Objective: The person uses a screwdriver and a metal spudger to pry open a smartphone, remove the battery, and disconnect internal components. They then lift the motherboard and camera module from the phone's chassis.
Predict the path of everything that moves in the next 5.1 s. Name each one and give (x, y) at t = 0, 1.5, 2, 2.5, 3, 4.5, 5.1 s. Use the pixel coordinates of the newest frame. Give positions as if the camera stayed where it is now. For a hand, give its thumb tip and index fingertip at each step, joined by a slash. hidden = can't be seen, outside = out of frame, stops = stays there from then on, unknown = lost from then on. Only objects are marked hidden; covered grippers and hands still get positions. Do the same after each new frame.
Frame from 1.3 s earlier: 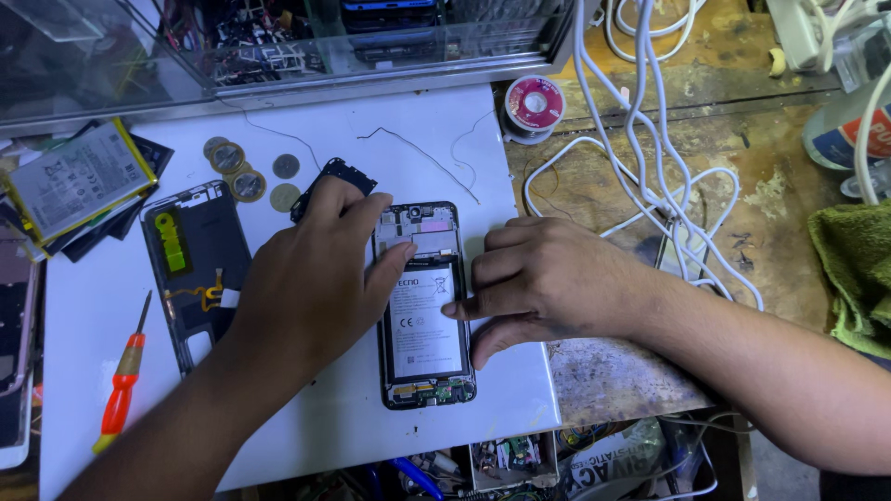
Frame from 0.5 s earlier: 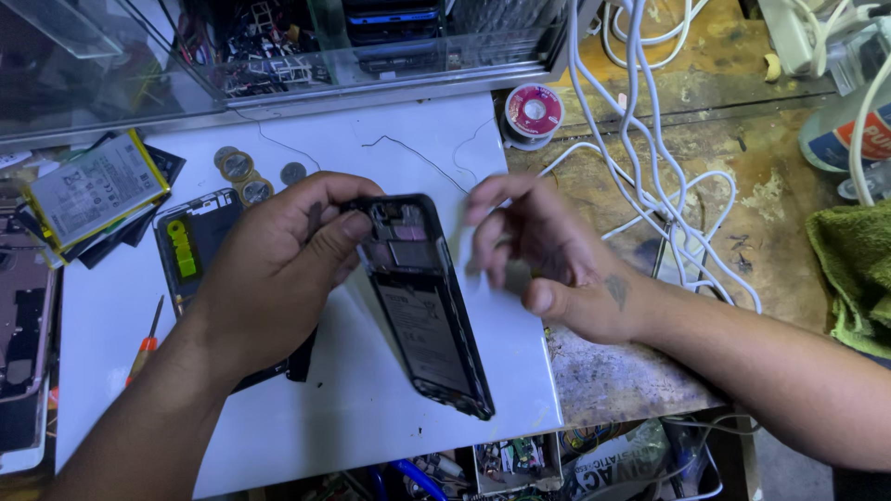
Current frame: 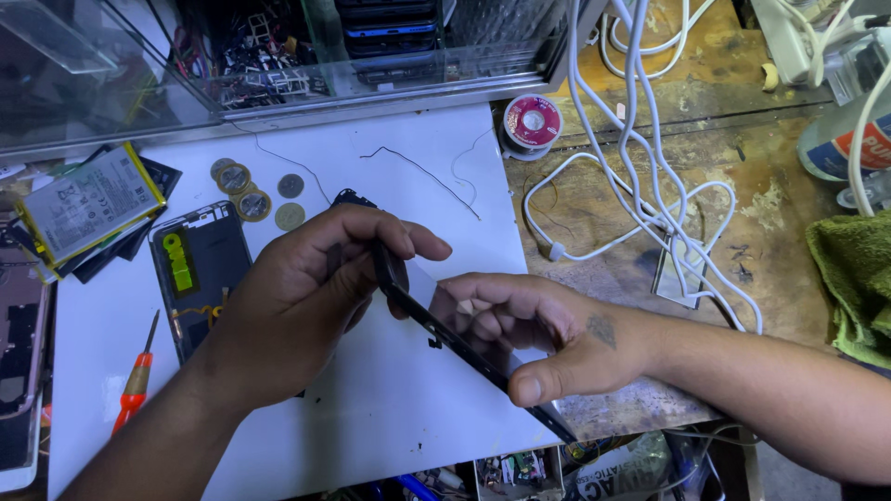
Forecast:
opened black smartphone: (466, 341) (469, 335) (465, 339) (464, 339) (471, 337) (427, 320) (491, 264)
Tecno phone battery: hidden hidden hidden hidden hidden (453, 341) (495, 294)
left hand: (378, 262)/(404, 252) (398, 357)/(408, 290) (393, 372)/(406, 301) (396, 358)/(405, 303) (393, 359)/(403, 296) (359, 263)/(348, 215) (280, 313)/(279, 240)
right hand: (533, 398)/(430, 314) (501, 417)/(449, 311) (499, 430)/(453, 318) (490, 427)/(447, 309) (500, 425)/(438, 297) (481, 311)/(440, 334) (489, 313)/(454, 282)

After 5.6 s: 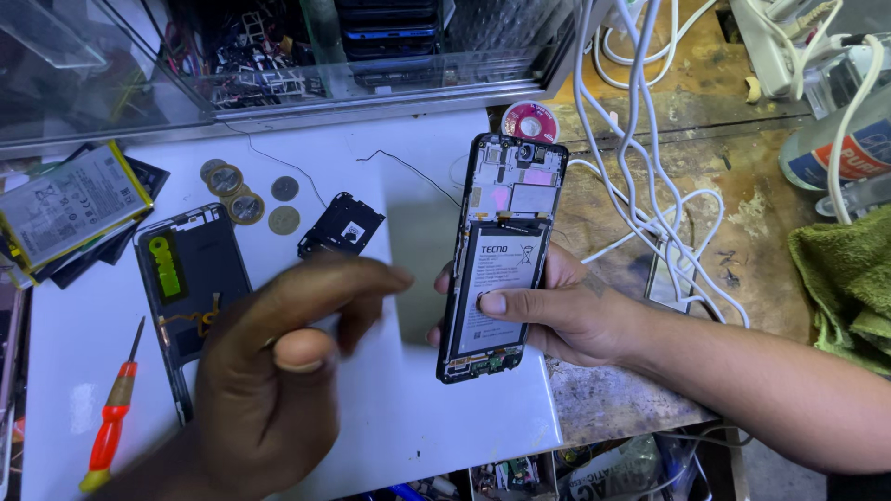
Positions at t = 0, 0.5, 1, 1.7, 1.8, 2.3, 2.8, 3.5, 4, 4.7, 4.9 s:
opened black smartphone: (501, 260) (511, 254) (491, 277) (483, 288) (487, 285) (498, 277) (490, 287) (489, 281) (498, 292) (515, 295) (512, 294)
Tecno phone battery: (498, 292) (499, 292) (481, 311) (489, 321) (494, 320) (505, 314) (496, 325) (486, 312) (501, 325) (507, 334) (507, 329)
thin metal spudger: hidden (438, 295) (427, 297) (433, 317) (435, 319) (442, 314) (437, 323) (436, 316) (445, 337) (433, 333) (433, 327)
left hand: (343, 335)/(385, 267) (418, 329)/(415, 301) (414, 322)/(408, 312) (413, 333)/(415, 344) (416, 332)/(417, 345) (417, 340)/(421, 334) (417, 333)/(416, 344) (433, 328)/(416, 333) (424, 332)/(426, 348) (429, 350)/(436, 342) (407, 344)/(411, 349)
right hand: (494, 303)/(457, 271) (487, 301)/(455, 246) (476, 364)/(439, 277) (508, 367)/(446, 296) (515, 366)/(447, 297) (525, 351)/(456, 287) (512, 331)/(453, 301) (506, 365)/(452, 259) (546, 378)/(443, 284) (556, 444)/(450, 278) (552, 427)/(443, 282)

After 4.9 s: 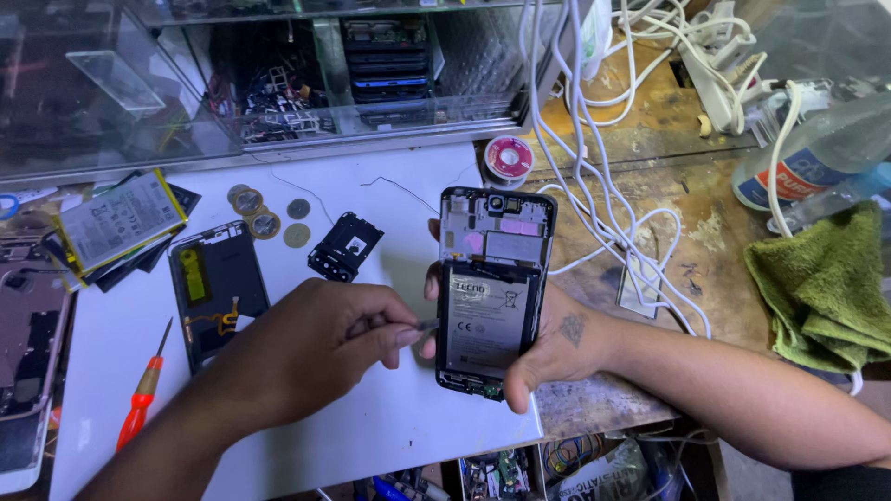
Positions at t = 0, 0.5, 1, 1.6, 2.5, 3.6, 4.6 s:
opened black smartphone: (491, 292) (490, 294) (511, 278) (524, 304) (500, 293) (485, 304) (507, 308)
Tecno phone battery: (487, 323) (490, 327) (497, 302) (506, 333) (489, 329) (483, 337) (517, 337)
thin metal spudger: (426, 326) (431, 335) (427, 331) (423, 326) hidden hidden (462, 393)
left hand: (402, 340)/(407, 346) (420, 345)/(422, 358) (451, 344)/(434, 304) (464, 338)/(433, 327) (495, 334)/(471, 315) (428, 419)/(428, 379) (449, 402)/(453, 404)
right hand: (523, 404)/(433, 285) (529, 397)/(425, 306) (529, 394)/(464, 198) (525, 439)/(481, 215) (526, 433)/(450, 238) (512, 331)/(433, 301) (543, 318)/(429, 289)

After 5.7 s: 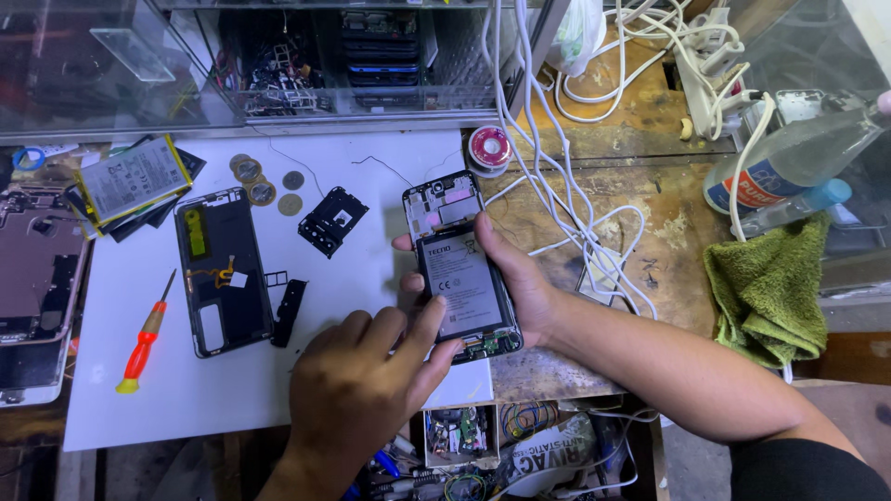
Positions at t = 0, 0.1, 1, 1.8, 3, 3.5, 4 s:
Tecno phone battery: (462, 284) (463, 284) (462, 282) (454, 276) (434, 271) (438, 307) (434, 328)
left hand: (450, 352)/(435, 304) (452, 349)/(438, 304) (440, 354)/(412, 300) (428, 345)/(443, 305) (404, 304)/(393, 284) (458, 368)/(386, 306) (414, 325)/(428, 325)
right hand: (487, 215)/(399, 247) (488, 213)/(397, 247) (491, 216)/(399, 242) (491, 212)/(401, 248) (488, 220)/(388, 260) (493, 245)/(397, 248) (494, 282)/(391, 257)

